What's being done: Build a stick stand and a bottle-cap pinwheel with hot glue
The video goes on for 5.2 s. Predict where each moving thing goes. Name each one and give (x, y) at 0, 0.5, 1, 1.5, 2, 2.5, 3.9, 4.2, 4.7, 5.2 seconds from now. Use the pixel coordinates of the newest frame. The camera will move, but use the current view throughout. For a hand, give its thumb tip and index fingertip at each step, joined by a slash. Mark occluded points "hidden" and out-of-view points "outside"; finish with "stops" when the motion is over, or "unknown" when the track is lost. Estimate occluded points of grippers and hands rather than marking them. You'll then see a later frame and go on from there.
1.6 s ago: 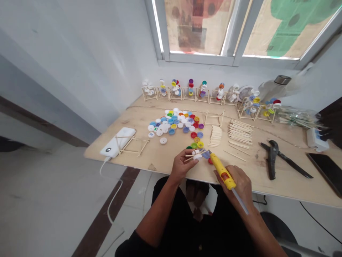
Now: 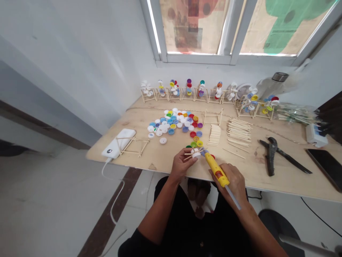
yellow hot glue gun: (217, 170) (218, 170) (242, 169) (279, 165) stops
red bottle cap: (213, 157) (213, 157) (213, 157) (213, 157) (213, 157) (213, 157) (207, 154) (207, 156) (207, 159) (206, 161)
right hand: (214, 172)/(218, 175) (218, 171)/(219, 174) (239, 171)/(242, 172) (283, 168)/(280, 165) (289, 175)/(285, 159) (219, 164)/(218, 156) (207, 159)/(203, 150) (207, 161)/(204, 153) (207, 164)/(204, 156) (207, 165)/(205, 156)

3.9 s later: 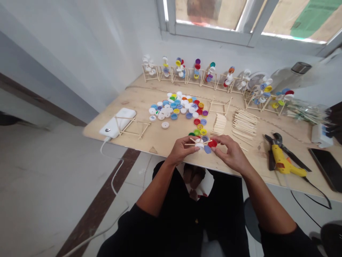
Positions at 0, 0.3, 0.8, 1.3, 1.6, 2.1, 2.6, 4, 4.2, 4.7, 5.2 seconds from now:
yellow hot glue gun: (282, 161) (282, 161) (282, 161) (282, 161) (282, 161) (282, 161) (282, 161) (282, 161) (283, 159) (279, 161) (290, 162)
red bottle cap: (213, 144) (211, 146) (211, 149) (210, 151) (210, 152) (211, 151) (208, 152) (202, 149) (202, 149) (206, 148) (207, 147)
left hand: (199, 150)/(199, 141) (199, 150)/(199, 142) (200, 151)/(199, 145) (200, 150)/(199, 145) (199, 151)/(200, 145) (198, 150)/(200, 138) (197, 151)/(198, 145) (191, 142)/(192, 140) (192, 143)/(191, 142) (196, 143)/(197, 140) (198, 145)/(197, 140)
right hand: (212, 149)/(209, 139) (211, 150)/(209, 142) (211, 153)/(208, 145) (211, 155)/(210, 145) (205, 153)/(205, 147) (204, 149)/(206, 147) (201, 151)/(202, 148) (220, 154)/(219, 146) (275, 164)/(275, 154) (282, 170)/(279, 159) (277, 166)/(277, 159)

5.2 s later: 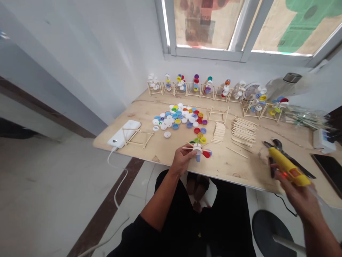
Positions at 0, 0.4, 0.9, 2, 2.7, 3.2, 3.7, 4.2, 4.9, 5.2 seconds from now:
yellow hot glue gun: (289, 167) (231, 168) (221, 167) (221, 166) (224, 165) (222, 166) (244, 163) (287, 169) (283, 168) (283, 168)
right hand: (276, 172)/(276, 165) (223, 174)/(224, 175) (216, 172)/(220, 175) (216, 169)/(222, 175) (219, 169)/(223, 175) (218, 170)/(222, 175) (238, 168)/(241, 170) (289, 177)/(286, 168) (298, 171)/(293, 158) (227, 163)/(225, 155)

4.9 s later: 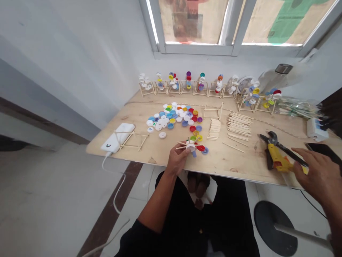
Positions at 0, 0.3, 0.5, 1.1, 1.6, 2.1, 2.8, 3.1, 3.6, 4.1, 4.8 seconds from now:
white-hub pinwheel with stick spokes: (191, 146) (190, 146) (189, 147) (190, 148) (191, 148) (192, 150) (193, 150) (193, 151) (195, 153) (198, 148) (195, 150)
red bottle cap: (200, 148) (200, 150) (199, 152) (198, 154) (199, 155) (199, 157) (200, 158) (200, 159) (199, 163) (199, 157) (196, 160)
left hand: (190, 151)/(188, 143) (190, 150)/(188, 144) (189, 150)/(189, 145) (189, 150)/(189, 146) (191, 151)/(190, 147) (191, 151)/(191, 147) stops
right hand: (293, 161)/(287, 149) (223, 158)/(221, 151) (206, 155)/(205, 147) (210, 152)/(207, 145) (203, 155)/(200, 148) (203, 155)/(201, 150) (203, 157)/(201, 151) (206, 153)/(204, 145) (196, 154)/(198, 154) (200, 150)/(199, 147) (198, 154)/(196, 149)

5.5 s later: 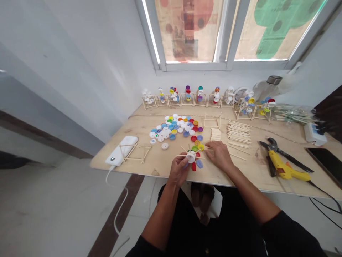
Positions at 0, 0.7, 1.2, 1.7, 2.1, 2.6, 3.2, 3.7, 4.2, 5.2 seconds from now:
yellow hot glue gun: (281, 166) (281, 166) (281, 166) (281, 166) (281, 166) (281, 166) (280, 165) (280, 165) (267, 170) (225, 176)
white-hub pinwheel with stick spokes: (191, 156) (192, 156) (196, 160) stops
lavender-blue bottle cap: (199, 164) (200, 163) (203, 167) (204, 170) (203, 171) (204, 170) (203, 169) (202, 168) (203, 164) (204, 162)
yellow bottle cap: (201, 146) (208, 159) stops
left hand: (188, 159)/(188, 154) (190, 160)/(190, 154) (195, 163)/(194, 157) (196, 165)/(195, 159) (195, 165)/(195, 159) (195, 163)/(194, 160) (194, 163)/(194, 158) (194, 162)/(193, 159) (195, 162)/(193, 158) (198, 165)/(194, 158)
right hand: (206, 151)/(205, 147) (210, 162)/(208, 157) (203, 158)/(202, 153) (198, 162)/(198, 158) (195, 165)/(197, 159) (223, 159)/(221, 152) (295, 175)/(287, 164) (289, 176)/(284, 164) (253, 175)/(255, 173) (218, 180)/(225, 185)

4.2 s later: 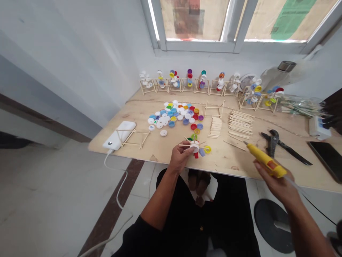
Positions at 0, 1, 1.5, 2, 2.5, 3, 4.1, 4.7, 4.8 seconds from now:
yellow hot glue gun: (267, 161) (223, 165) (221, 165) (222, 164) (222, 165) (222, 164) (281, 159) stops
right hand: (252, 166)/(253, 163) (216, 169)/(222, 174) (216, 169)/(223, 175) (216, 168)/(223, 174) (217, 168)/(224, 174) (217, 168)/(224, 174) (284, 162)/(278, 157) (292, 165)/(288, 148) (274, 160)/(272, 148)

